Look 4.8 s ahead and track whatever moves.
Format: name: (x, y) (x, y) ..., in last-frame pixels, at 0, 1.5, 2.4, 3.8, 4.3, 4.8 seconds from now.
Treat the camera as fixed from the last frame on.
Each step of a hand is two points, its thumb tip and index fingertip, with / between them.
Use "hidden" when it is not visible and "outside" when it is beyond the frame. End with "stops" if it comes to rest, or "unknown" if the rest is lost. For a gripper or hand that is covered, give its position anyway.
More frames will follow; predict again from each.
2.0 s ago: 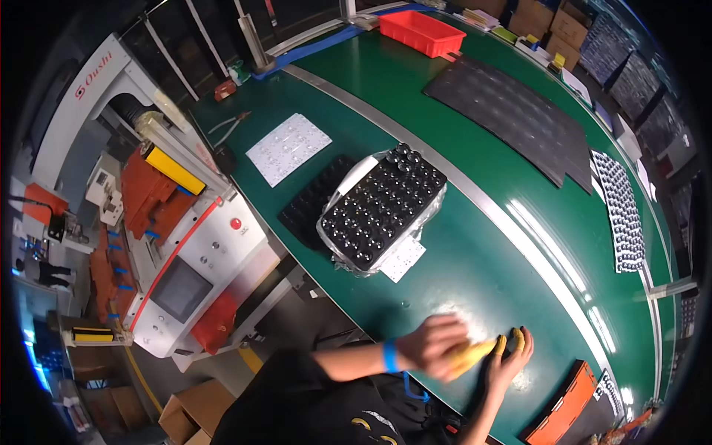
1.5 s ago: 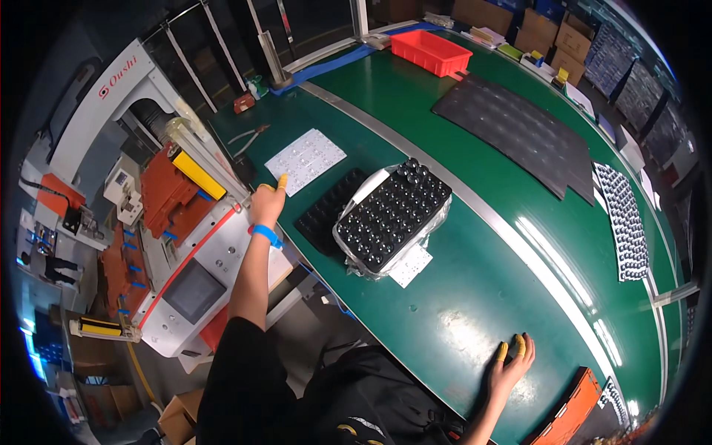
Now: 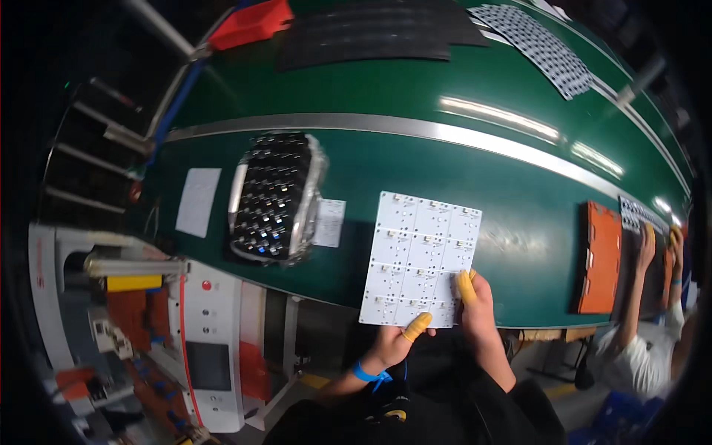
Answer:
white circuit board panel: (423, 261) (428, 285) (443, 312) hidden hidden hidden
white circuit board strip: hidden hidden hidden (403, 246) (404, 248) (448, 308)
white circuit board strip: hidden hidden hidden (457, 242) (450, 266) (450, 266)
white circuit board strip: hidden hidden hidden (465, 258) (481, 263) (484, 258)
left hand: (426, 319)/(428, 300) (399, 305)/(409, 288) (375, 316)/(395, 284) (406, 259)/(407, 249) (410, 278)/(406, 252) (411, 332)/(428, 315)
right hand: (457, 277)/(441, 272) (442, 307)/(435, 296) (464, 343)/(449, 311) (454, 274)/(450, 269) (483, 276)/(498, 285) (489, 288)/(488, 283)

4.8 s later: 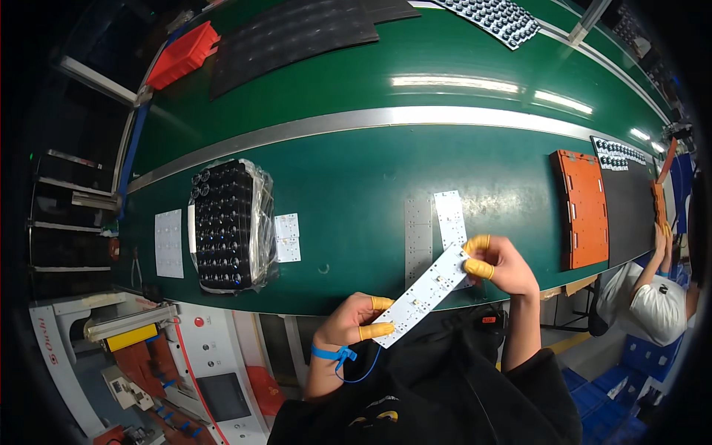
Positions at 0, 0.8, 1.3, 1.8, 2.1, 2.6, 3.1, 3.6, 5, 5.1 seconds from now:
white circuit board strip: (423, 296) (377, 314) (379, 240) (375, 246) (372, 249) (345, 255) (332, 234) (326, 245) (322, 231) (322, 231)
white circuit board strip: (417, 239) (417, 239) (417, 239) (417, 239) (417, 239) (417, 239) (417, 239) (417, 239) (411, 256) (409, 257)
small white square circuit board: hidden hidden hidden hidden hidden hidden hidden (331, 187) (322, 172) (322, 172)
left hand: (390, 328)/(405, 307) (345, 342)/(378, 327) (357, 281)/(363, 270) (383, 432)/(363, 399) (357, 292)/(367, 291) (335, 294)/(352, 298) (330, 279)/(350, 275) (345, 281)/(367, 288) (413, 297)/(394, 280) (418, 298)/(396, 278)
right hand: (462, 265)/(461, 260) (431, 269)/(409, 269) (429, 260)/(427, 259) (484, 324)/(469, 336) (421, 249)/(428, 244) (380, 227)/(385, 221) (333, 200)/(330, 202) (341, 192)/(347, 184) (421, 223)/(421, 200) (419, 223)/(422, 201)

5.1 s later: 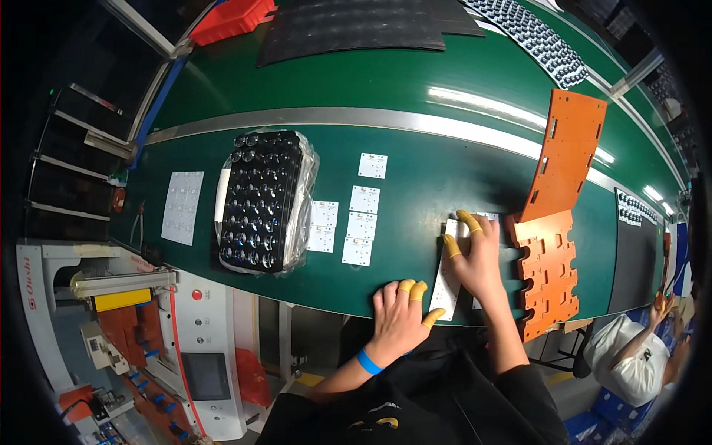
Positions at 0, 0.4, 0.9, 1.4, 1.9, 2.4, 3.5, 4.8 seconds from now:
white circuit board strip: (449, 269) (448, 272) (457, 288) (452, 323) (403, 259) (417, 260) (399, 254) (402, 248)
left hand: (438, 310)/(423, 287) (401, 300)/(403, 294) (415, 326)/(420, 313) (398, 332)/(396, 329) (364, 264)/(366, 262) (389, 296)/(386, 293) (388, 279)/(389, 265) (396, 288)/(398, 268)
right hand: (457, 237)/(464, 217) (482, 244)/(474, 234) (485, 269)/(488, 238) (474, 292)/(468, 293) (432, 305)/(441, 297) (454, 254)/(461, 251) (413, 165)/(416, 153) (409, 212)/(403, 200)

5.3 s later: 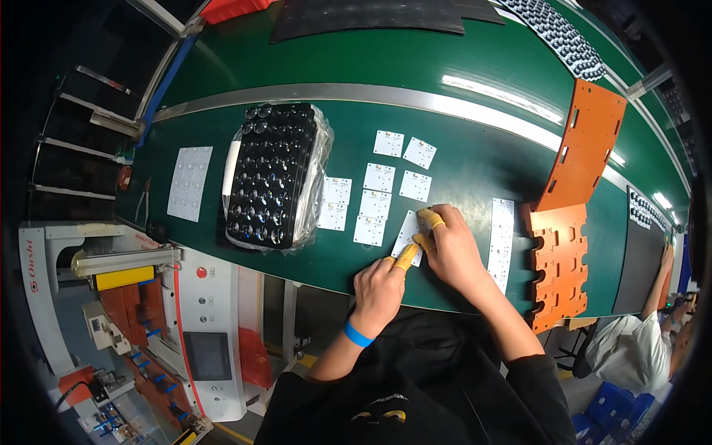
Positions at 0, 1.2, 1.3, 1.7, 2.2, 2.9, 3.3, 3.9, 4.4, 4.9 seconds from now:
white circuit board strip: (413, 228) (409, 207) stops
left hand: (398, 272)/(409, 251) (423, 281)/(409, 249) (423, 280)/(409, 249) (424, 276)/(408, 244) (410, 263)/(395, 230) (409, 262)/(397, 231) (410, 262)/(398, 231) (408, 245)/(382, 207) (408, 232)/(384, 197) (401, 247)/(383, 206)
right hand: (425, 237)/(426, 216) (423, 208)/(421, 184) (423, 203)/(422, 180) (443, 166)/(433, 146) (434, 160)/(430, 147) (430, 162)/(424, 149) (402, 152)/(392, 139) (426, 175)/(428, 149) (424, 186)/(421, 159) (425, 188)/(422, 162)

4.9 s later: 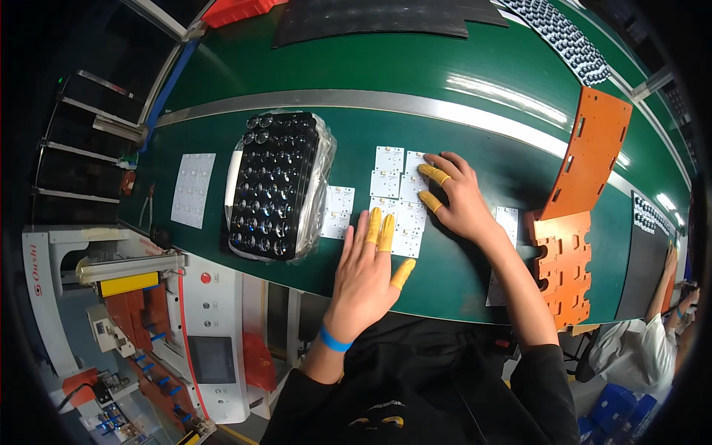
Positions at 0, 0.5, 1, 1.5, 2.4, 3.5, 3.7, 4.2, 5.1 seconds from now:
white circuit board strip: (503, 254) (503, 254) (503, 254) (503, 254) (503, 254) (502, 265) (494, 280) (472, 294) (469, 300)
left hand: (403, 256)/(385, 215) (398, 226)/(387, 195) (400, 225)/(396, 199) (399, 226)/(395, 201) (399, 225)/(396, 201) (413, 248)/(408, 227) (446, 318)/(431, 321) (449, 319)/(450, 317) (415, 318)/(420, 310)
right hand: (427, 195)/(424, 169) (427, 196)/(424, 170) (423, 169)/(420, 150) (421, 168)/(417, 153) (409, 163)/(401, 148) (495, 235)/(505, 209) (491, 245)/(501, 225) (506, 245)/(513, 231) (508, 266)/(501, 271)

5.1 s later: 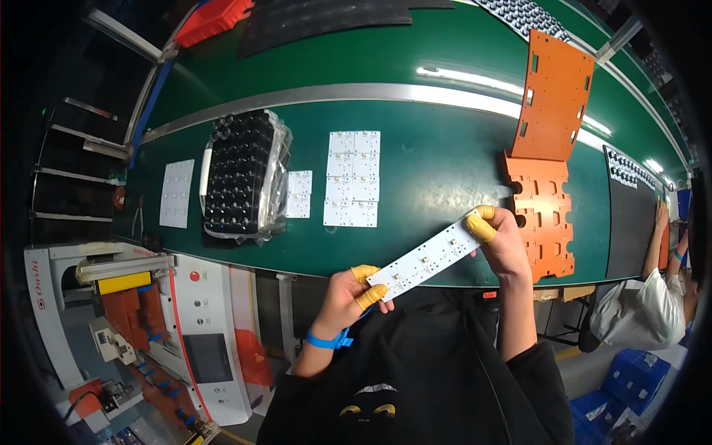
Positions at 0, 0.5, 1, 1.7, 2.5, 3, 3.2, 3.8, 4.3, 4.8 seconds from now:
white circuit board strip: (428, 258) (427, 265) (446, 330) (405, 229) (410, 207) (412, 214) (411, 211) (398, 202) (397, 193) (394, 190)
left hand: (380, 284)/(385, 276) (389, 278)/(390, 276) (388, 315)/(392, 306) (405, 255)/(393, 223) (408, 243)/(409, 230) (423, 258)/(416, 237) (422, 258)/(413, 237) (416, 254)/(404, 228) (417, 248)/(401, 220) (413, 241)/(394, 214)
right hand: (466, 222)/(461, 229) (454, 231)/(457, 240) (476, 278)/(478, 269) (430, 197)/(429, 181) (414, 141)/(424, 125) (424, 191)/(428, 171) (422, 189)/(429, 170) (411, 175)/(414, 152) (409, 155)/(404, 139) (407, 154)/(407, 140)

